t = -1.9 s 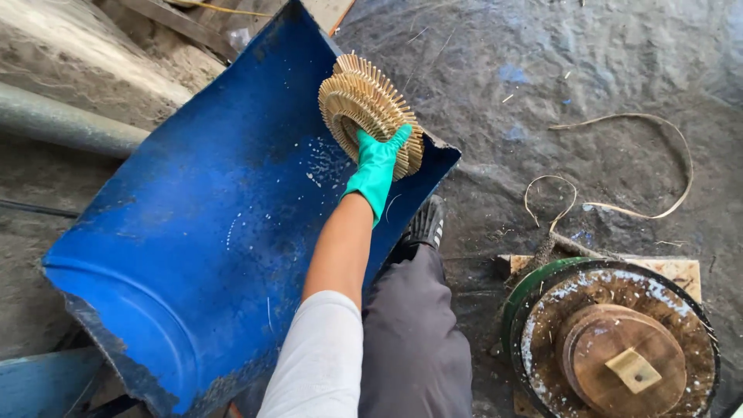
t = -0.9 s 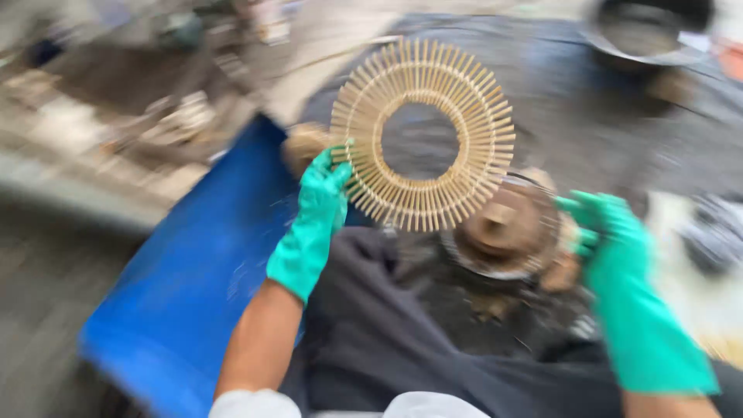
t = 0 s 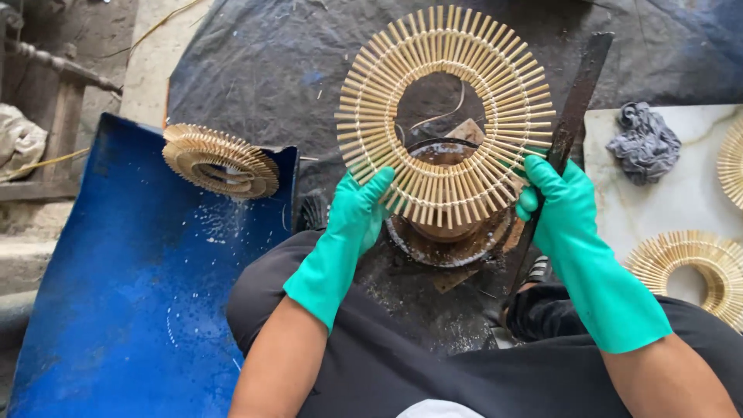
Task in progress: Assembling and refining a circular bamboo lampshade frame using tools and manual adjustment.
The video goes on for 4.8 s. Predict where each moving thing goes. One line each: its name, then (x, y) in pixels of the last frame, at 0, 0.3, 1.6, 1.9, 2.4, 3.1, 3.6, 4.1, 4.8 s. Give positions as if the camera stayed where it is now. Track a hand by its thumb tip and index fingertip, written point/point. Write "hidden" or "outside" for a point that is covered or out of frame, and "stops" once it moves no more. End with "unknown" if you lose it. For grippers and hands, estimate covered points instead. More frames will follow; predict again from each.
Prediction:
circular bamboo spoke frame: (443, 117) (433, 94) (480, 101) (469, 95) (471, 97) (482, 101) (440, 94) (458, 108) (455, 92)
long dark metal blade: (563, 151) (608, 167) (519, 315) (500, 317) (506, 309) (511, 305) (516, 328) (528, 350) (511, 361)
left hand: (389, 174)/(388, 150) (380, 160)/(372, 136) (399, 166)/(393, 137) (392, 157)/(380, 130) (385, 166)/(375, 134) (382, 157)/(374, 129) (366, 158)/(354, 132) (375, 157)/(363, 131) (376, 155)/(364, 128)
right hand: (536, 161)/(532, 160) (604, 168)/(596, 150) (511, 283)/(496, 236) (489, 279)/(478, 237) (497, 278)/(481, 232) (494, 277)/(481, 239) (498, 276)/(485, 229) (492, 286)/(480, 241) (482, 283)/(474, 238)

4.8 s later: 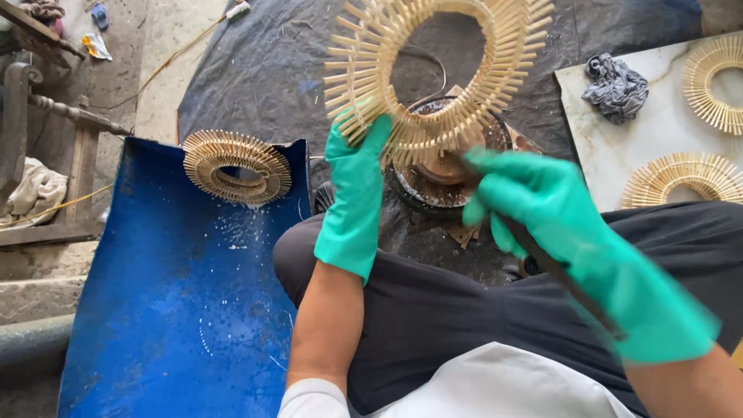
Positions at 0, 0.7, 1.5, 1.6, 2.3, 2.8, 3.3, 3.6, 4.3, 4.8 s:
circular bamboo spoke frame: (439, 60) (439, 65) (437, 59) (434, 65) (434, 170) (429, 178) (426, 171) (426, 174) (428, 176) (428, 188)
long dark metal blade: (534, 242) (514, 204) (524, 222) (518, 221) (528, 182) (514, 164) (510, 160) (508, 164) (519, 170) (532, 173)
left hand: (384, 124)/(370, 105) (383, 125)/(370, 106) (382, 126)/(369, 108) (379, 129)/(365, 112) (410, 223)/(403, 190) (380, 197)/(368, 185) (384, 191)/(359, 164) (440, 204)/(423, 155) (429, 203)/(445, 154) (413, 214)/(437, 176)
right hand: (496, 180)/(480, 156) (496, 184)/(478, 162) (494, 184)/(478, 161) (498, 184)/(481, 162) (502, 176)/(506, 178) (495, 175)/(499, 174) (490, 172)/(495, 171) (488, 175)/(492, 176) (493, 161)/(499, 172) (502, 165)/(508, 178)

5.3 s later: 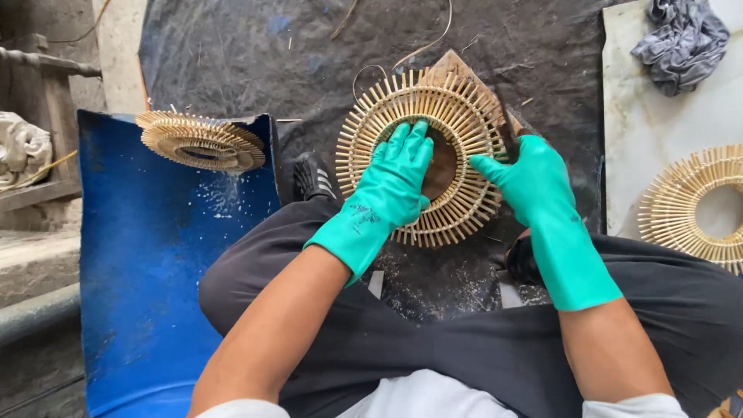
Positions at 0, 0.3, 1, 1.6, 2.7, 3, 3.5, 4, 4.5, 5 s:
long dark metal blade: (515, 130) (502, 132) (498, 145) (573, 286) (541, 275) (542, 282) (522, 303) (506, 272) (507, 268) (530, 295)
left hand: (426, 203)/(427, 136) (421, 196)/(431, 143) (421, 208)/(453, 146) (423, 202)/(406, 136) (423, 201)/(406, 139) (435, 198)/(400, 140) (438, 190)/(393, 153) (426, 201)/(409, 141) (420, 198)/(426, 146) (415, 199)/(426, 150)
right hand: (474, 160)/(504, 147) (471, 162)/(511, 152) (471, 164)/(506, 148) (557, 229)/(552, 202) (536, 240)/(528, 222) (538, 247)/(531, 226) (524, 264)/(516, 244) (504, 236)/(496, 214) (501, 232)/(493, 212) (529, 255)/(518, 236)

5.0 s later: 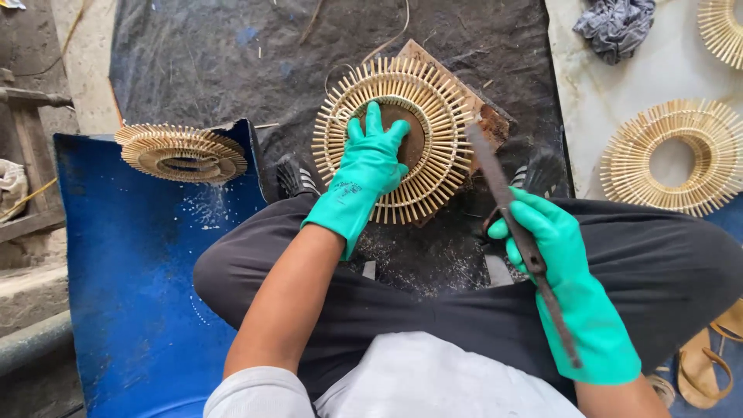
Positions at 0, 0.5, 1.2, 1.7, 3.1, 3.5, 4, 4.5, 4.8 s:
circular bamboo spoke frame: (395, 139) (397, 135) (397, 134) (398, 129) (402, 134) (401, 134) (405, 133) (409, 137) (411, 142)
long dark metal blade: (524, 244) (502, 225) (520, 237) (512, 231) (513, 235) (501, 231) (499, 222) (500, 227) (506, 225)
round wooden turntable mold: (390, 139) (391, 135) (389, 133) (393, 129) (397, 135) (397, 135) (402, 135) (405, 139) (408, 145)
left hand: (403, 172)/(407, 123) (403, 171)/(393, 117) (399, 170)/(391, 114) (407, 166)/(402, 109) (411, 171)/(406, 116) (413, 171)/(413, 122) (416, 176)/(399, 115) (410, 180)/(400, 117) (397, 178)/(409, 120)
right hand: (518, 204)/(505, 190) (502, 191)/(492, 175) (516, 198)/(504, 184) (512, 194)/(502, 180) (508, 198)/(498, 183) (502, 196)/(495, 180) (495, 189)/(491, 172) stops

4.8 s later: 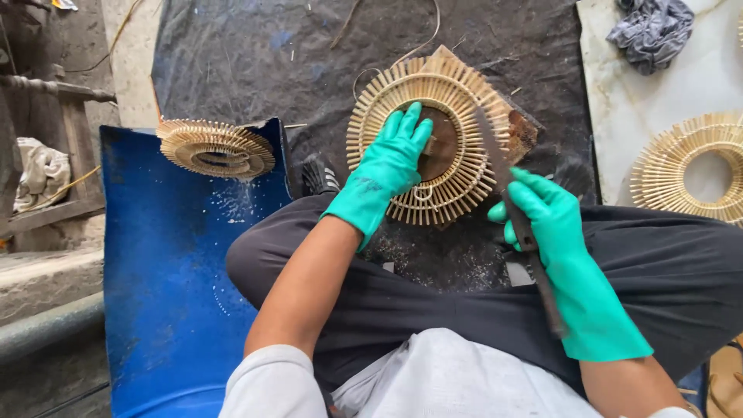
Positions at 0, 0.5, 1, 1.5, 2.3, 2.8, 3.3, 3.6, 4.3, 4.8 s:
circular bamboo spoke frame: (427, 139) (420, 137) (421, 141) (422, 143) (421, 141) (423, 142) (418, 145) (420, 154) (409, 160) (412, 153)
long dark metal blade: (520, 223) (510, 236) (508, 224) (517, 226) (519, 220) (521, 223) (534, 197) (516, 147) (497, 120) (480, 96)
round wooden turntable mold: (424, 143) (417, 139) (418, 141) (418, 145) (417, 142) (419, 144) (412, 147) (412, 156) (406, 162) (407, 158)
left hand: (412, 175)/(426, 118) (433, 172)/(405, 115) (431, 175)/(416, 117) (413, 175)/(426, 123) (407, 174)/(430, 125) (413, 177)/(435, 135) (404, 166)/(411, 124) (364, 164)/(358, 138) (389, 123)/(378, 122) (387, 123)/(375, 126)
right hand: (513, 186)/(506, 171) (506, 202)/(499, 189) (504, 194)/(496, 180) (507, 188)/(499, 176) (511, 184)/(502, 172) (514, 187)/(506, 174) (529, 168)/(530, 152) (512, 161)/(528, 126) (419, 125)/(447, 130) (408, 117)/(438, 123)

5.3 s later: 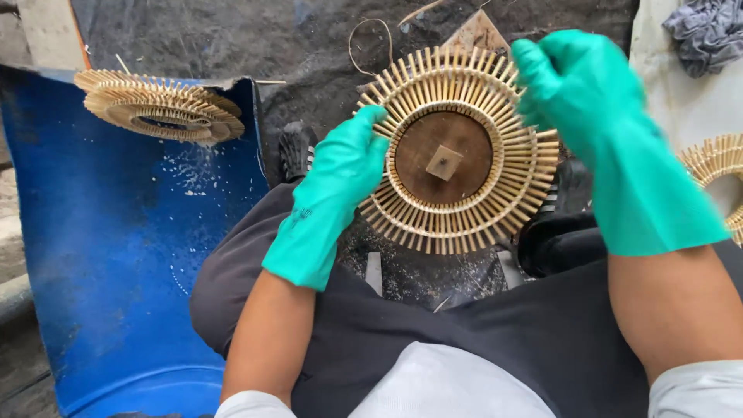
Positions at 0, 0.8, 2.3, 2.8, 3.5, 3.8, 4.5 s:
circular bamboo spoke frame: (453, 152) (468, 158) (465, 138) (467, 152) (461, 147) (471, 155) (465, 153)
round wooden turntable mold: (443, 160) (464, 162) (461, 149) (458, 160) (458, 157) (469, 163) (462, 161)
left hand: (387, 144)/(384, 120) (404, 184)/(393, 135) (421, 125)/(439, 81) (393, 126)/(402, 105) (427, 156)/(416, 102) (415, 152)/(410, 115) (410, 138)/(419, 104)
right hand: (508, 62)/(524, 90) (488, 81)/(502, 82) (477, 94)/(510, 108) (563, 61)/(577, 86) (456, 98)/(493, 110) (485, 91)/(517, 92) (519, 156)/(535, 178)

